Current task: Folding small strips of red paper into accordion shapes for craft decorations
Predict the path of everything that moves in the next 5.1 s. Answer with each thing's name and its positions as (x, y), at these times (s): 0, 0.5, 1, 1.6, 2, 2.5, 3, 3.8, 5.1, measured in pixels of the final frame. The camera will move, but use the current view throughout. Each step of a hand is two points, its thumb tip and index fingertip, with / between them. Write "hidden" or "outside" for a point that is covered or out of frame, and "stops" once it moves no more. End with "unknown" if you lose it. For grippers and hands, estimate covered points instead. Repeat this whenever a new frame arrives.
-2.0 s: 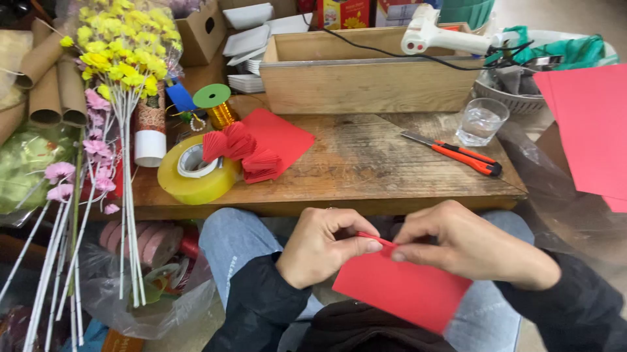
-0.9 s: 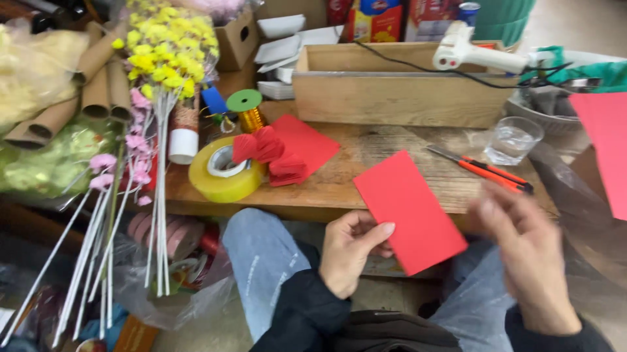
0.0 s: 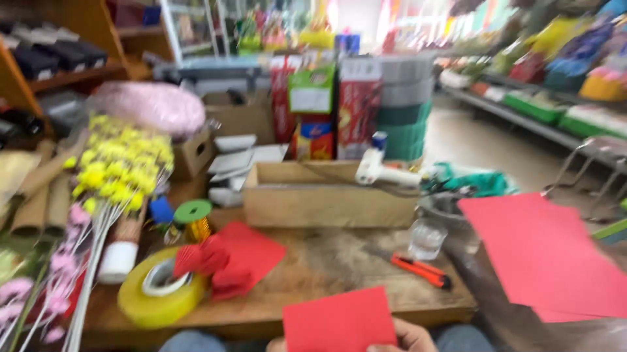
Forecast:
pleated red paper sheet: (339, 325) (337, 298) (355, 321) outside outside outside outside outside (358, 329)
right hand: (372, 346)/(366, 328) (383, 323)/(370, 301) (395, 309)/(387, 304) (419, 340)/(407, 344) (429, 345)/(411, 349) (400, 318)/(379, 304) (374, 312)/(372, 305) (364, 312)/(364, 320) (404, 297)/(395, 283)

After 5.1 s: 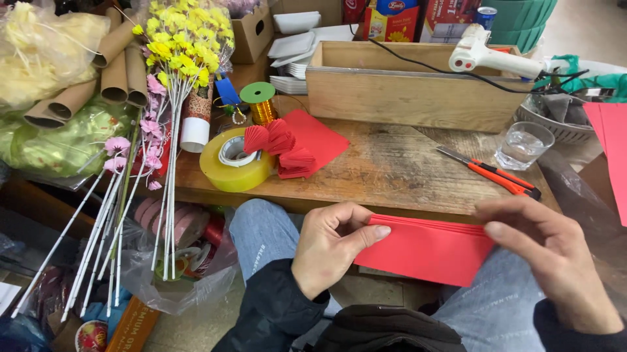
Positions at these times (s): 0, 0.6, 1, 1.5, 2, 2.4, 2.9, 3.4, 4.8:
pleated red paper sheet: (425, 249) (424, 279) (421, 291) (395, 256) (412, 249) (428, 283) (400, 204) (401, 226) (410, 285)
left hand: (389, 230)/(379, 232) (408, 233)/(398, 240) (411, 240)/(394, 246) (381, 216)/(371, 224) (360, 217)/(365, 225) (409, 264)/(412, 241) (388, 219)/(384, 211) (394, 251)/(391, 240) (391, 277)/(396, 266)
right hand: (488, 230)/(479, 213) (410, 252)/(407, 261) (405, 258)/(404, 269) (437, 283)/(451, 292) (479, 243)/(479, 239) (449, 229)/(444, 237) (428, 242)/(424, 226) (434, 248)/(438, 246) (452, 263)/(460, 250)

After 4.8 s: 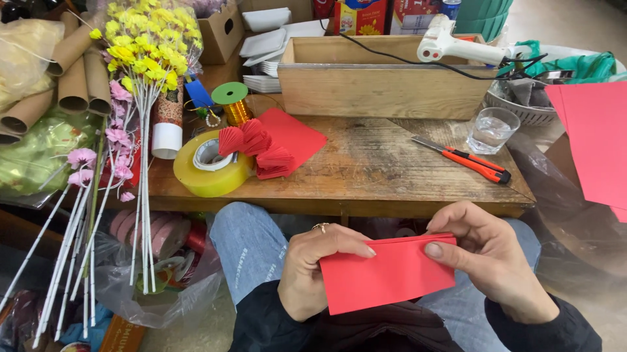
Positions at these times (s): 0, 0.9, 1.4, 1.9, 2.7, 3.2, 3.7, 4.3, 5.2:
pleated red paper sheet: (388, 273) (384, 276) (393, 277) (420, 246) (406, 251) (405, 279) (402, 284) (401, 289) (372, 256)
left hand: (368, 266)/(372, 256) (396, 251)/(382, 263) (400, 248)/(374, 264) (380, 255)/(374, 264) (368, 225)/(367, 219) (383, 239)/(395, 217) (385, 243)/(401, 219) (385, 222)/(383, 229) (351, 201)/(351, 206)
right hand: (428, 248)/(435, 235) (414, 240)/(406, 228) (420, 225)/(417, 223) (456, 206)/(458, 201) (457, 241)/(444, 234) (399, 250)/(383, 258) (398, 242)/(382, 244) (392, 253)/(389, 262) (406, 284)/(411, 290)

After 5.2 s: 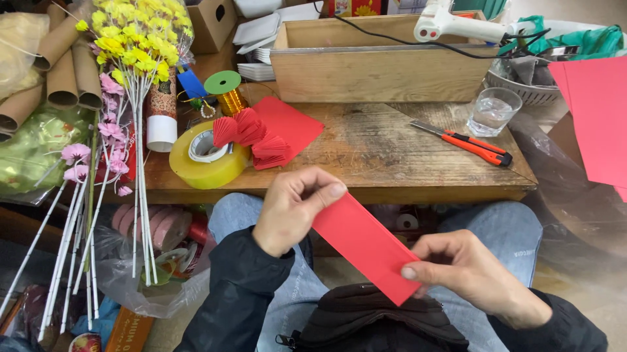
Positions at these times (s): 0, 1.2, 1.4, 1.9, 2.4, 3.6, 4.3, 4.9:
pleated red paper sheet: (365, 244) (392, 251) (413, 236) (416, 252) (383, 189) (390, 230) (414, 287) (389, 270)
left hand: (343, 189)/(343, 194) (400, 241)/(380, 250) (377, 243)/(365, 250) (389, 247)/(385, 214) (376, 200)/(370, 192) (359, 226)/(360, 221) (342, 261)/(375, 245) (405, 248)/(396, 260)
right hand: (401, 271)/(407, 277) (425, 226)/(431, 232) (455, 212)/(457, 218) (445, 220)/(455, 231) (405, 224)/(402, 209) (446, 224)/(432, 220) (477, 251)/(452, 270) (424, 233)/(415, 215)

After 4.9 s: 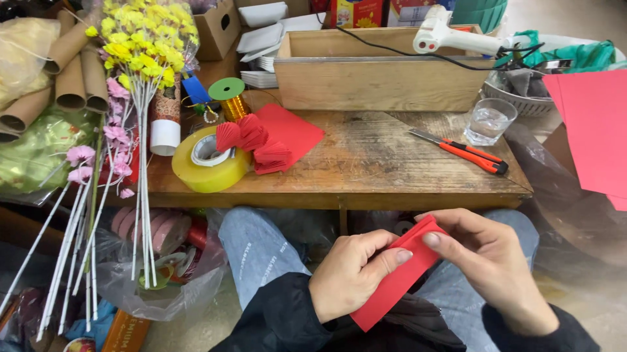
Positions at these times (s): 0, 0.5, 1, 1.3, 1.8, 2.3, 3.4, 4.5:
pleated red paper sheet: (394, 275) (398, 276) (394, 281) (395, 281) (399, 288) (399, 286) (419, 246) (434, 230)
left hand: (410, 253)/(401, 265) (408, 247)/(399, 266) (409, 238)/(392, 262) (411, 235)/(389, 263) (416, 240)/(393, 268) (418, 241)/(398, 267) (412, 248)/(409, 249) (401, 245)/(398, 238)
right hand: (428, 238)/(419, 221) (425, 230)/(420, 226) (418, 232)/(410, 228) (420, 228)/(410, 225) (420, 227)/(411, 228) (425, 229)/(412, 227) (468, 213)/(464, 202) (502, 199)/(494, 191)

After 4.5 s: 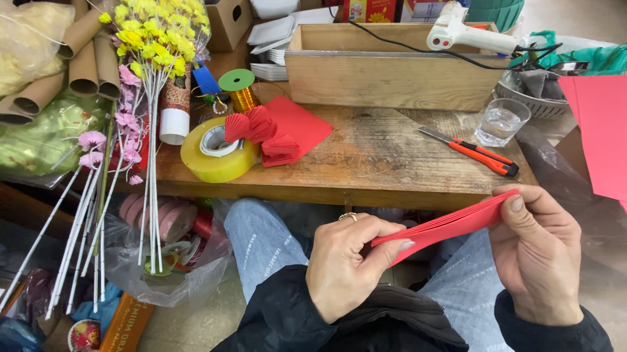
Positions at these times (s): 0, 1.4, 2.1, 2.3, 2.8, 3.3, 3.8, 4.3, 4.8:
pleated red paper sheet: (443, 228) (412, 237) (416, 251) (405, 226) (396, 202) (396, 217) (394, 226) (403, 251) (383, 277)
left hand: (409, 241)/(407, 234) (393, 240)/(384, 241) (416, 242)/(406, 252) (398, 218)/(398, 221) (377, 212)/(372, 205) (390, 235)/(385, 224) (378, 235)/(374, 222) (343, 270)/(360, 228) (395, 265)/(388, 275)
right hand: (513, 199)/(505, 191) (430, 242)/(425, 236) (432, 210)/(427, 213) (453, 197)/(438, 176) (425, 220)/(423, 219) (415, 236)/(421, 228) (437, 232)/(428, 225) (457, 238)/(437, 244) (429, 253)/(402, 232)

